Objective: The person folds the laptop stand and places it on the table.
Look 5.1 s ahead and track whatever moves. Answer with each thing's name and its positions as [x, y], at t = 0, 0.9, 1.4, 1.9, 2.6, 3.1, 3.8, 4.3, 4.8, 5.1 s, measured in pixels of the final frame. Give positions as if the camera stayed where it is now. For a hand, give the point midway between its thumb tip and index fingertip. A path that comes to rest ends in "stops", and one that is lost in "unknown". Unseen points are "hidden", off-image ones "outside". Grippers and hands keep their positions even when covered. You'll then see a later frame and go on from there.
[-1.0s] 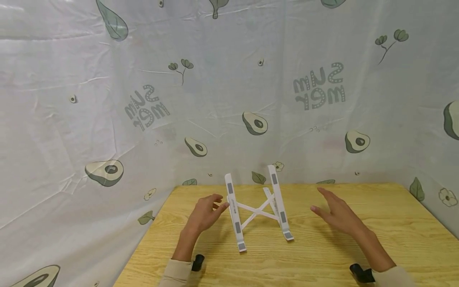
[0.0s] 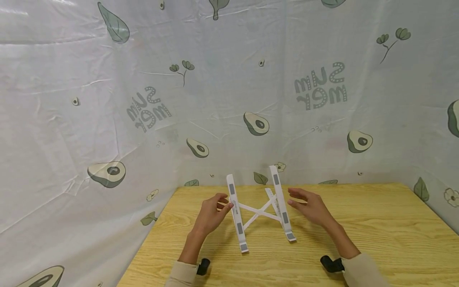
left hand: [226, 200] [229, 203] [229, 205] [229, 208] [230, 208] stops
right hand: [283, 195] [277, 196] [276, 197] [276, 197] [276, 200] stops

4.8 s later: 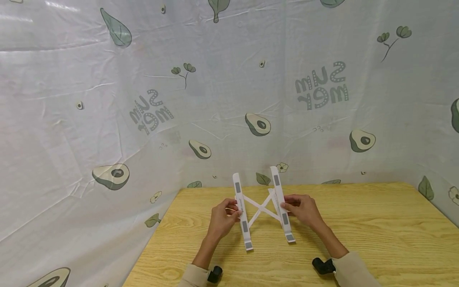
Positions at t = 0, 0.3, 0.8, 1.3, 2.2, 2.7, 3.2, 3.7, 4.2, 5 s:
left hand: [235, 208] [236, 208] [237, 208] [238, 208] [239, 208] [240, 208] [241, 208] [242, 208] [244, 209] [247, 209]
right hand: [276, 202] [276, 201] [273, 204] [273, 204] [272, 204] [271, 203] [271, 204] [270, 204] [269, 205] [266, 206]

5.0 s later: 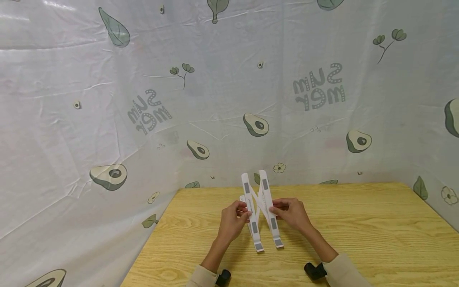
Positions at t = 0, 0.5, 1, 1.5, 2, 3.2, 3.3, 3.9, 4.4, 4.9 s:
left hand: [245, 209] [247, 210] [249, 210] [248, 211] [250, 209] [250, 216] [250, 218] [250, 233] stops
right hand: [264, 207] [262, 208] [257, 210] [257, 210] [256, 207] [257, 201] [257, 200] [256, 183] [252, 179] [251, 180]

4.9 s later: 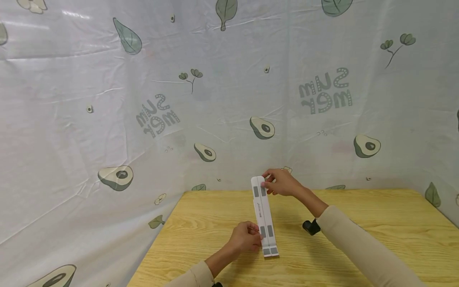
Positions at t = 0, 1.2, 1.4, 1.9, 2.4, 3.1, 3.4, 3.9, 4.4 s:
left hand: [256, 235] [253, 234] [253, 233] [250, 232] [249, 231] [247, 227] [245, 225] [245, 223] [245, 221]
right hand: [257, 182] [261, 184] [263, 185] [266, 188] [269, 189] [271, 193] [271, 194] stops

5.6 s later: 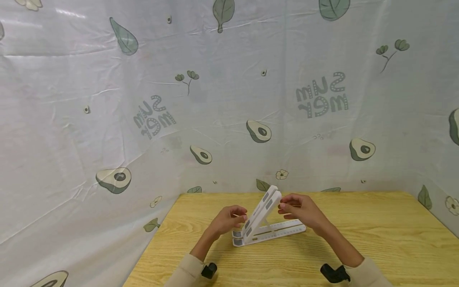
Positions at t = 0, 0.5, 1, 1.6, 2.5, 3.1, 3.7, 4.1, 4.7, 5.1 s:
left hand: [242, 215] [243, 220] [249, 234] [248, 239] [248, 236] [248, 230] [249, 225] [250, 222] [251, 219] [250, 218]
right hand: [275, 205] [279, 206] [286, 207] [285, 210] [286, 215] [292, 219] [294, 224] [295, 227] [295, 231] [292, 236]

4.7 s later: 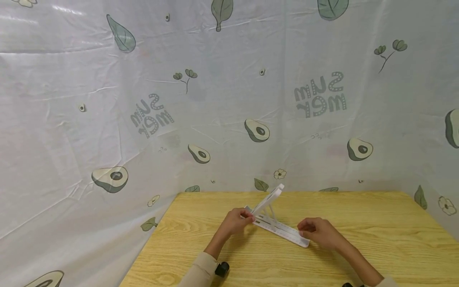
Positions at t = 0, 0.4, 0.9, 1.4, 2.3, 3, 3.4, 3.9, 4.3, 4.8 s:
right hand: [292, 230] [290, 235] [289, 239] [287, 241] [281, 246] [277, 251] [275, 252] [270, 255] stops

